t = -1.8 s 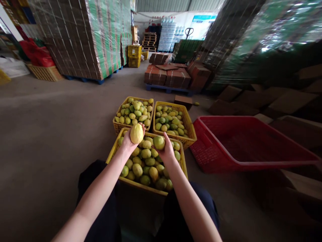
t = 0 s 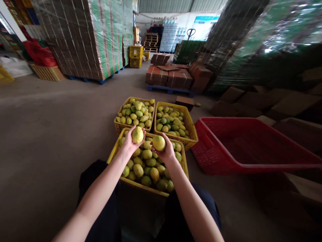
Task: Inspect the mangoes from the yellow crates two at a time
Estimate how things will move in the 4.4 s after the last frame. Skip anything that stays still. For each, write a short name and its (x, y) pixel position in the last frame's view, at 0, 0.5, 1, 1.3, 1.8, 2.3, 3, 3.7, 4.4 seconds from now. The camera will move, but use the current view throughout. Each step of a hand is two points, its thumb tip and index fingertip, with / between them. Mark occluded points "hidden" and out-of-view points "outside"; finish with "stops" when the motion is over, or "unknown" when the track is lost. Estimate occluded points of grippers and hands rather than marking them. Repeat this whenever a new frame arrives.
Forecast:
yellow wrinkled mango: (137, 135) (139, 135) (138, 134) (137, 135) (145, 143) (145, 145) (151, 141) (153, 139) (159, 144)
round green-yellow mango: (159, 143) (158, 142) (161, 143) (160, 140) (149, 134) (145, 135) (137, 136) (142, 135) (137, 135)
left hand: (136, 126)/(140, 125) (136, 127)/(140, 124) (133, 126)/(136, 122) (135, 125)/(138, 121) (140, 130)/(147, 127) unknown
right hand: (160, 133)/(156, 138) (160, 132)/(156, 136) (163, 133)/(159, 136) (162, 132)/(159, 134) (139, 150)/(143, 134) (142, 149)/(146, 137) (147, 145)/(154, 136) (154, 136)/(157, 133) (160, 134)/(156, 137)

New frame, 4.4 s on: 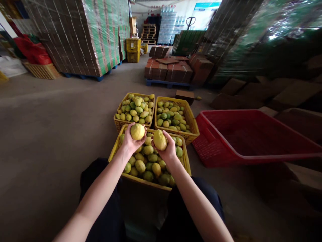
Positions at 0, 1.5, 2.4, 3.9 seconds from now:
round green-yellow mango: (137, 132) (137, 131) (139, 127) (145, 132)
left hand: (135, 122)/(142, 124) (134, 126)/(139, 124) (133, 121)/(143, 126) (140, 122)/(149, 133)
right hand: (161, 130)/(158, 133) (162, 133)/(157, 132) (162, 128)/(159, 129) (151, 143)/(151, 139)

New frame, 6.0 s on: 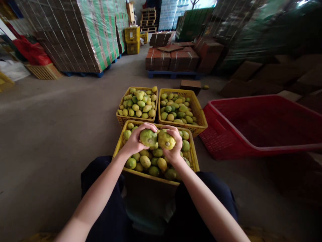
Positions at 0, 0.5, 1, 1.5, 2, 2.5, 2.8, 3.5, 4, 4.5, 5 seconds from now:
yellow wrinkled mango: (166, 140) (166, 139) (158, 130) (159, 131) (156, 133) (156, 135) (150, 138) (158, 134) (165, 131) (165, 129) (168, 136)
round green-yellow mango: (148, 138) (148, 137) (145, 131) (139, 128) (135, 126) (133, 128) (134, 125) (150, 126) (143, 122) (135, 124) (141, 132)
left hand: (153, 146)/(155, 133) (151, 145)/(154, 132) (148, 127)/(146, 126) (137, 120)/(143, 122) (129, 116)/(140, 120) (130, 123)/(139, 123) (131, 120)/(141, 118) (147, 118)/(156, 117) (136, 115)/(147, 113) (131, 118)/(142, 118) (141, 122)/(146, 123)
right hand: (161, 139)/(164, 132) (161, 139)/(165, 131) (152, 136)/(154, 128) (151, 138)/(156, 125) (149, 143)/(155, 126) (153, 138)/(155, 130) (145, 144)/(149, 136) (142, 151)/(146, 143) (160, 129)/(165, 129) (163, 130)/(166, 125) (174, 123)/(163, 128)

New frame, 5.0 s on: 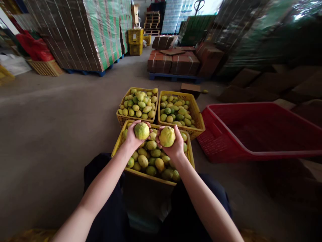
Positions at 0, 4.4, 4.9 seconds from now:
oblong olive-green mango: hidden (175, 139) (168, 158)
left hand: (141, 121)/(146, 123) (143, 129)/(143, 129) (145, 153)/(144, 149)
right hand: (174, 124)/(163, 128) (179, 129)/(176, 132) (165, 151)/(163, 156)

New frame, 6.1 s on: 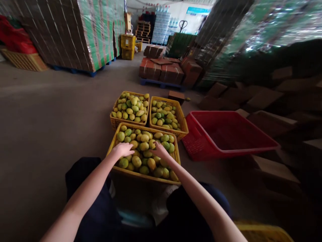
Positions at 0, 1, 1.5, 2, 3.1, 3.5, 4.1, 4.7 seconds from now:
large light green mango: hidden (147, 145) (180, 138) (188, 141) (176, 139) (166, 134) (163, 136) (159, 137)
bright yellow ridged mango: hidden hidden hidden hidden (153, 138) (141, 129) (145, 133) (147, 133)
left hand: (134, 152)/(132, 148) (114, 154)/(112, 151) (139, 155)/(137, 152) (155, 152)/(155, 144) (147, 128)/(154, 132) (136, 120)/(145, 120) (142, 119)/(152, 119) (146, 121)/(150, 125)
right hand: (151, 151)/(152, 147) (147, 144)/(148, 144) (187, 133)/(180, 132) (194, 135)/(190, 135) (182, 137)/(178, 134) (174, 124)/(167, 127) unknown

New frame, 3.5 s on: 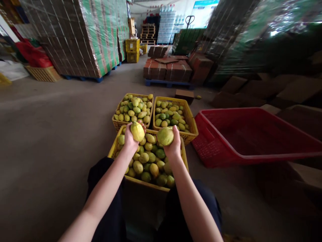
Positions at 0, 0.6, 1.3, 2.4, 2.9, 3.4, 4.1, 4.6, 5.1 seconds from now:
large light green mango: (165, 136) (161, 138) (156, 140) (159, 144) (164, 147) (166, 149) (154, 136) (157, 134) (167, 138)
bright yellow ridged mango: (137, 131) (140, 136) (143, 136) (133, 139) (129, 141) (128, 141) (137, 131) (136, 130) (118, 130)
left hand: (132, 122)/(142, 121) (136, 121)/(147, 120) (141, 123)/(145, 127) (132, 127)/(135, 129) (129, 131)/(131, 133) (128, 131)/(129, 132) (133, 127)/(142, 126) (133, 123)/(134, 120) (113, 122)/(115, 122)

